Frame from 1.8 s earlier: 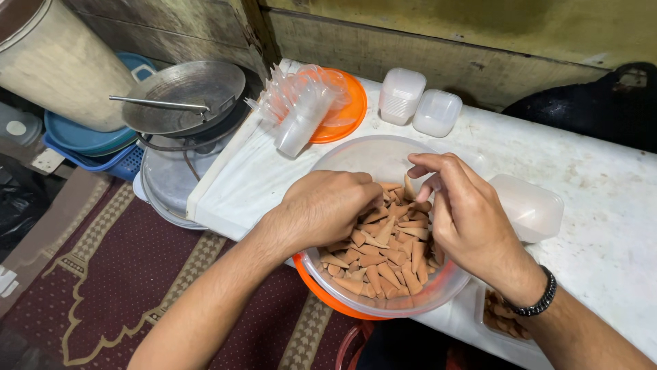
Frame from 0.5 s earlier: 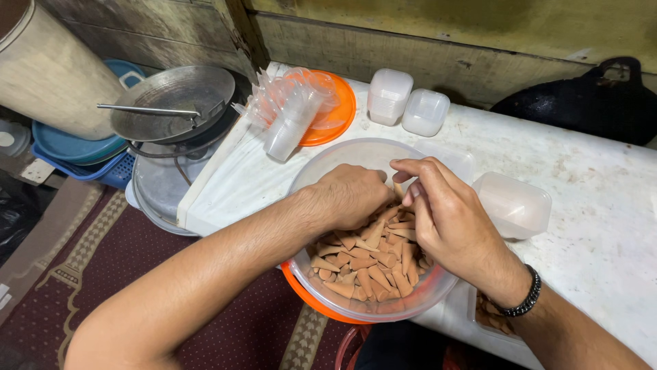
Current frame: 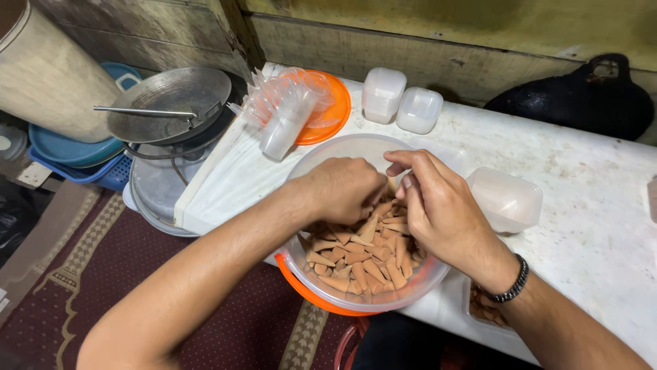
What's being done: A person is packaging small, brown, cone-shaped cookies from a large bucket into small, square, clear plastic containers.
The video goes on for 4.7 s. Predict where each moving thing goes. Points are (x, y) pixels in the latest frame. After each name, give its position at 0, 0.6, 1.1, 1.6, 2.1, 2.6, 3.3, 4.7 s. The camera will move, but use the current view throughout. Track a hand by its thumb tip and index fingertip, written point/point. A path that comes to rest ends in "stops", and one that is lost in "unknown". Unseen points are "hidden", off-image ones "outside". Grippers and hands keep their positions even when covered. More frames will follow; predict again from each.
brown cone-shaped cookie: hidden (479, 267) (603, 332) (557, 305) (520, 301) (512, 298) (521, 301) hidden
left hand: (367, 211)/(367, 202) (468, 273)/(522, 222) (607, 340)/(644, 300) (527, 356)/(521, 278) (501, 345)/(497, 267) (503, 345)/(493, 268) (501, 344)/(493, 268) outside/(532, 305)
right hand: (415, 178)/(389, 164) (522, 264)/(530, 245) (598, 341)/(607, 333) (575, 315)/(572, 308) (527, 310)/(527, 308) (514, 307)/(515, 301) (535, 307)/(527, 296) (569, 318)/(544, 304)

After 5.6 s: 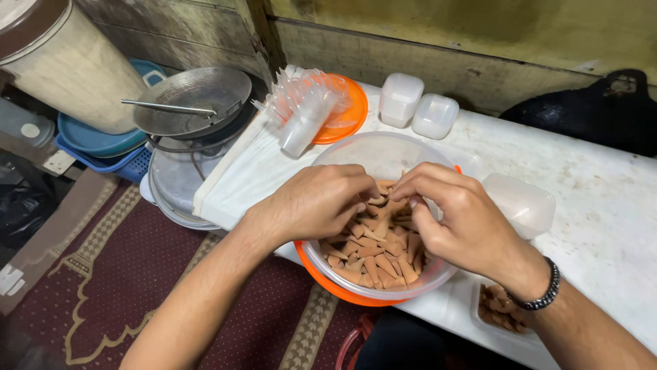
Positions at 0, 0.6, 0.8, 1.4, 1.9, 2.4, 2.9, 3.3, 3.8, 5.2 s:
left hand: (357, 209)/(370, 200) (343, 221)/(361, 223) (339, 227)/(349, 224) (333, 224)/(345, 226) (339, 221)/(347, 221) (369, 200)/(374, 188) (336, 218)/(358, 197) (350, 242)/(360, 237) (339, 235)/(345, 228) (542, 332)/(556, 323)
right hand: (423, 204)/(396, 202) (419, 214)/(386, 206) (421, 214)/(384, 207) (418, 215)/(385, 207) (415, 216)/(387, 211) (386, 222)/(395, 203) (404, 202)/(396, 185) (405, 203)/(397, 187) (394, 218)/(392, 204) (588, 305)/(583, 289)

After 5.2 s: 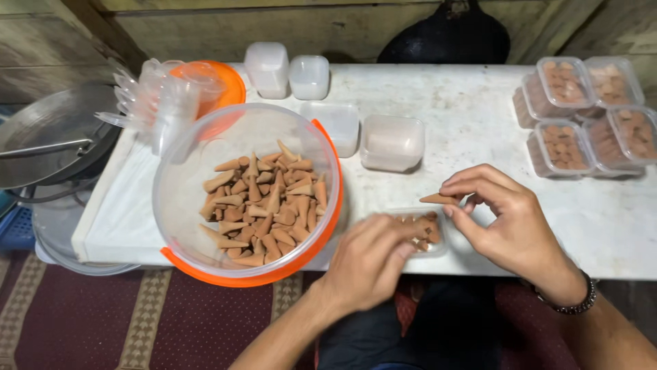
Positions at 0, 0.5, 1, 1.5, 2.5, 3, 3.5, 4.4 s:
brown cone-shaped cookie: (439, 198) (428, 235) stops
left hand: (409, 243)/(419, 231) (395, 216)/(390, 190) (398, 217)/(391, 192) (399, 217)/(392, 192) (399, 216)/(393, 192) (399, 217)/(393, 192) (399, 217)/(393, 193) (411, 230)/(404, 208)
right hand: (445, 205)/(437, 194) (437, 240)/(434, 239) (424, 245)/(427, 249) (429, 244)/(427, 242) (442, 241)/(430, 239) (454, 236)/(441, 233) (456, 241)/(443, 243) (465, 230)/(450, 229)

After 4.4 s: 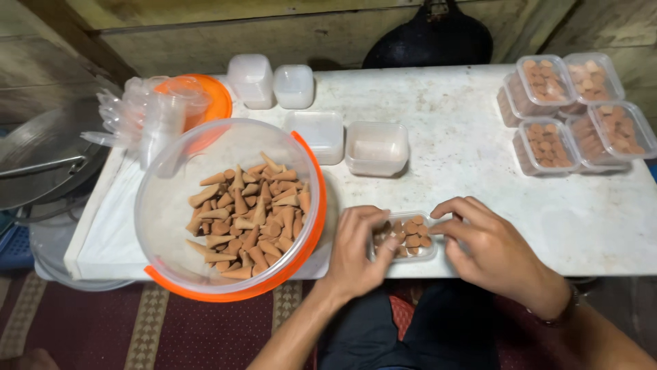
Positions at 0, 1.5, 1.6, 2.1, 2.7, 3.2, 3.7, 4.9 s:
left hand: (395, 238)/(388, 215) (207, 189)/(223, 172) (216, 198)/(231, 173) (225, 201)/(234, 193) (247, 183)/(251, 182) (240, 187)/(246, 174) (246, 191)/(259, 192) (258, 202)/(273, 201)
right hand: (449, 235)/(434, 235) (262, 191)/(243, 193) (261, 193)/(241, 193) (262, 192)/(246, 191) (274, 146)/(262, 119) (280, 147)/(263, 118) (277, 146)/(267, 117) (274, 146)/(266, 117)

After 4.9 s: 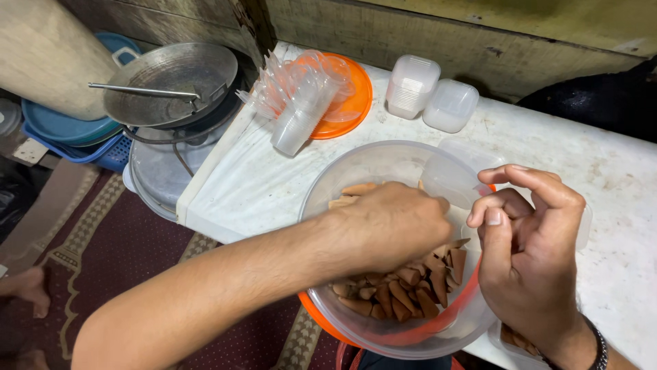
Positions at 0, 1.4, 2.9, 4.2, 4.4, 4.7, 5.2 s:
brown cone-shaped cookie: hidden (627, 362) (548, 329) (560, 335) hidden hidden hidden
left hand: (411, 241)/(422, 243) outside (534, 311)/(541, 288) (549, 342)/(558, 328) stops
right hand: (497, 209)/(514, 176) outside/(635, 350) (555, 330)/(556, 329) (580, 348)/(569, 342) (575, 355)/(575, 354) (565, 362)/(568, 363) (566, 362)/(567, 361)

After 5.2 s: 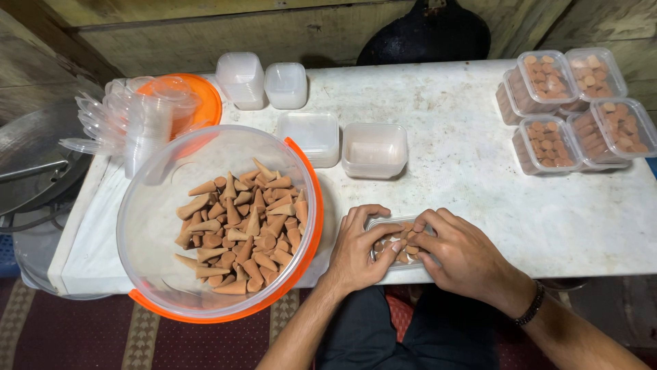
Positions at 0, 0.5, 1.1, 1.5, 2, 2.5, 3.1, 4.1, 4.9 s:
left hand: (397, 245)/(401, 232) (397, 245)/(402, 231) (398, 243)/(393, 226) (398, 243)/(392, 228) (400, 244)/(393, 227) (398, 244)/(394, 228) (405, 254)/(406, 244) (397, 251)/(402, 238) (251, 291)/(257, 266)
right hand: (421, 255)/(422, 254) (418, 255)/(419, 251) (407, 235)/(414, 239) (407, 235)/(415, 241) (425, 250)/(421, 247) (416, 264)/(414, 262) (438, 257)/(418, 247) (444, 243)/(426, 233) (339, 220)/(319, 234)

